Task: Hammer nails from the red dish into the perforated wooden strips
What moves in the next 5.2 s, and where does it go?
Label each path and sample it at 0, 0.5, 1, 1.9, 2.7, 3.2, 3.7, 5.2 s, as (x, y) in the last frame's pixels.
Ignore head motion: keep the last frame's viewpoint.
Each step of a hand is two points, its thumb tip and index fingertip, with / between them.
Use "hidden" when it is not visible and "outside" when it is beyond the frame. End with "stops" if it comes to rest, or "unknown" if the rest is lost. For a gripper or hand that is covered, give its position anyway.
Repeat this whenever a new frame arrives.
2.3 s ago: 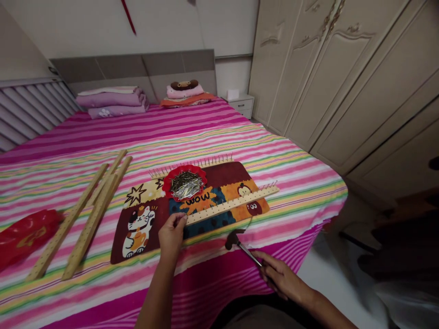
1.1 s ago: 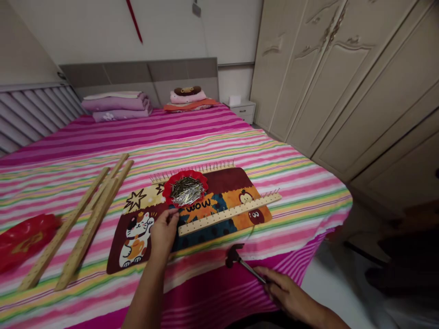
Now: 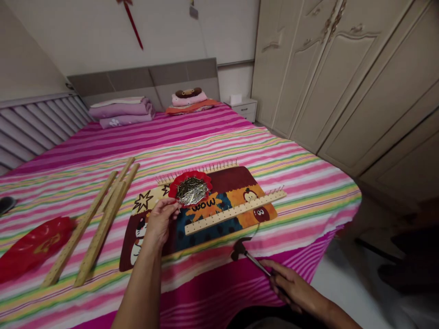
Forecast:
claw hammer: (255, 261) (256, 264) (256, 264) (206, 232) (252, 269) (264, 270) (263, 265) (263, 265)
perforated wooden strip: (235, 211) (235, 211) (235, 211) (235, 211) (236, 211) (197, 225) (185, 229) (185, 229)
metal nail: (178, 202) (177, 229) (184, 225) (188, 225) hidden hidden hidden hidden
left hand: (179, 205)/(176, 202) (179, 228)/(176, 226) (184, 223)/(184, 223) (187, 226)/(189, 226) (192, 231)/(187, 221) (153, 243)/(151, 238) unknown
right hand: (270, 274)/(258, 259) (270, 276)/(258, 261) (270, 276)/(259, 261) (222, 248)/(206, 230) (268, 288)/(251, 267) (280, 291)/(264, 272) (278, 282)/(265, 264) (278, 279)/(265, 265)

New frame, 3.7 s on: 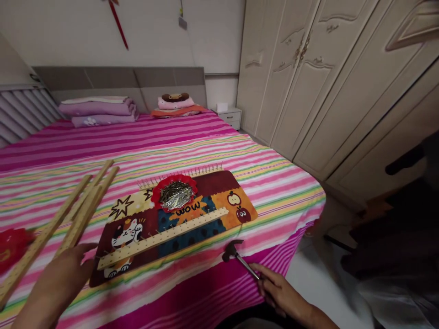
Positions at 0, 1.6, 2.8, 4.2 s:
claw hammer: (246, 265) (245, 265) (246, 263) (256, 231)
metal nail: hidden (171, 201) (223, 210) (225, 212)
right hand: (259, 280)/(247, 264) (259, 277)/(248, 265) (262, 282)/(246, 265) (266, 245)/(254, 227)

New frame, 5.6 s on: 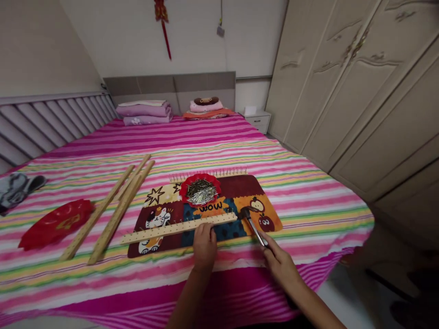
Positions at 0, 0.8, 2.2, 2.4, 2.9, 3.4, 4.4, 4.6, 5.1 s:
claw hammer: (255, 230) (267, 275) (267, 276) (268, 276) (267, 276) (270, 250) (265, 269) stops
left hand: (211, 230)/(216, 226) (196, 198)/(196, 199) (228, 213)/(225, 214) (229, 213)/(227, 214) (228, 214)/(228, 214) (230, 215)/(232, 216) (218, 211)/(220, 210) (207, 195)/(209, 193) (208, 190)/(209, 191)
right hand: (262, 246)/(256, 230) (281, 298)/(266, 276) (278, 294)/(266, 278) (278, 293)/(266, 278) (279, 297)/(266, 277) (282, 271)/(271, 250) (276, 287)/(264, 268) stops

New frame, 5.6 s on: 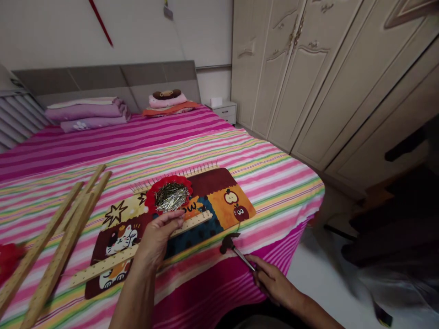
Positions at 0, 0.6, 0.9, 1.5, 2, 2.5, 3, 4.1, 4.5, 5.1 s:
claw hammer: (243, 259) (243, 258) (243, 257) (243, 259) (215, 226) (237, 261) stops
metal nail: (184, 213) (196, 220) (197, 217) (197, 218) (199, 218) hidden hidden hidden hidden hidden
left hand: (185, 221)/(183, 212) (195, 221)/(194, 218) (195, 218)/(197, 215) (197, 218)/(198, 218) (197, 220)/(200, 221) (191, 220)/(193, 218) (171, 204)/(173, 206) (188, 223)/(186, 220) (189, 219)/(187, 220) (190, 220)/(190, 221)
right hand: (255, 271)/(243, 257) (254, 270)/(243, 256) (254, 270)/(243, 257) (256, 275)/(243, 259) (227, 240)/(214, 222) (252, 275)/(237, 259) stops

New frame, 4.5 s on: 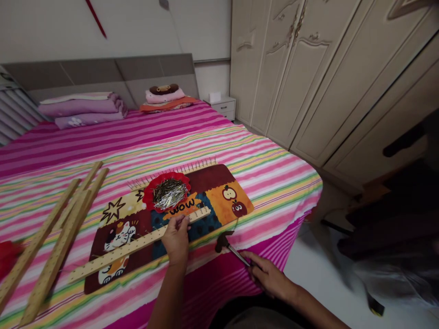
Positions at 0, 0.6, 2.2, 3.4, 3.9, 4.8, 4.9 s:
claw hammer: (237, 255) (238, 256) (238, 255) (238, 256) (237, 256) (217, 247) (225, 256)
right hand: (249, 267)/(237, 256) (248, 269)/(238, 256) (249, 265)/(239, 254) (249, 267)/(239, 254) (249, 269)/(238, 255) (230, 258)/(214, 242) (239, 265)/(223, 252)

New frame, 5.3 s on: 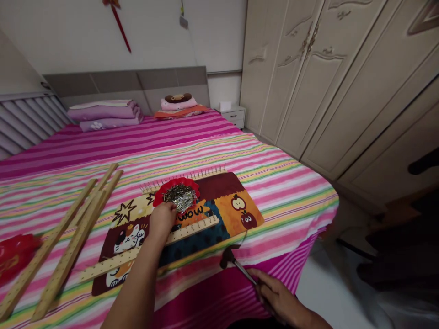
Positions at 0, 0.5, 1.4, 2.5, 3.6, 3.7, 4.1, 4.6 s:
claw hammer: (245, 273) (244, 272) (245, 272) (205, 239) (243, 271) stops
metal nail: hidden (175, 201) (182, 231) (186, 229) hidden hidden hidden hidden
metal nail: hidden hidden hidden hidden hidden hidden (168, 202) (178, 233)
left hand: (174, 209)/(177, 209) (175, 204)/(175, 207) (183, 231)/(182, 230) (185, 232)/(188, 232) (171, 208)/(173, 208) (172, 206)/(173, 208) (168, 201)/(167, 203) (176, 234)/(176, 234)
right hand: (256, 284)/(244, 272) (256, 284)/(244, 273) (256, 286)/(245, 270) (218, 256)/(205, 236) (254, 282)/(242, 272) stops

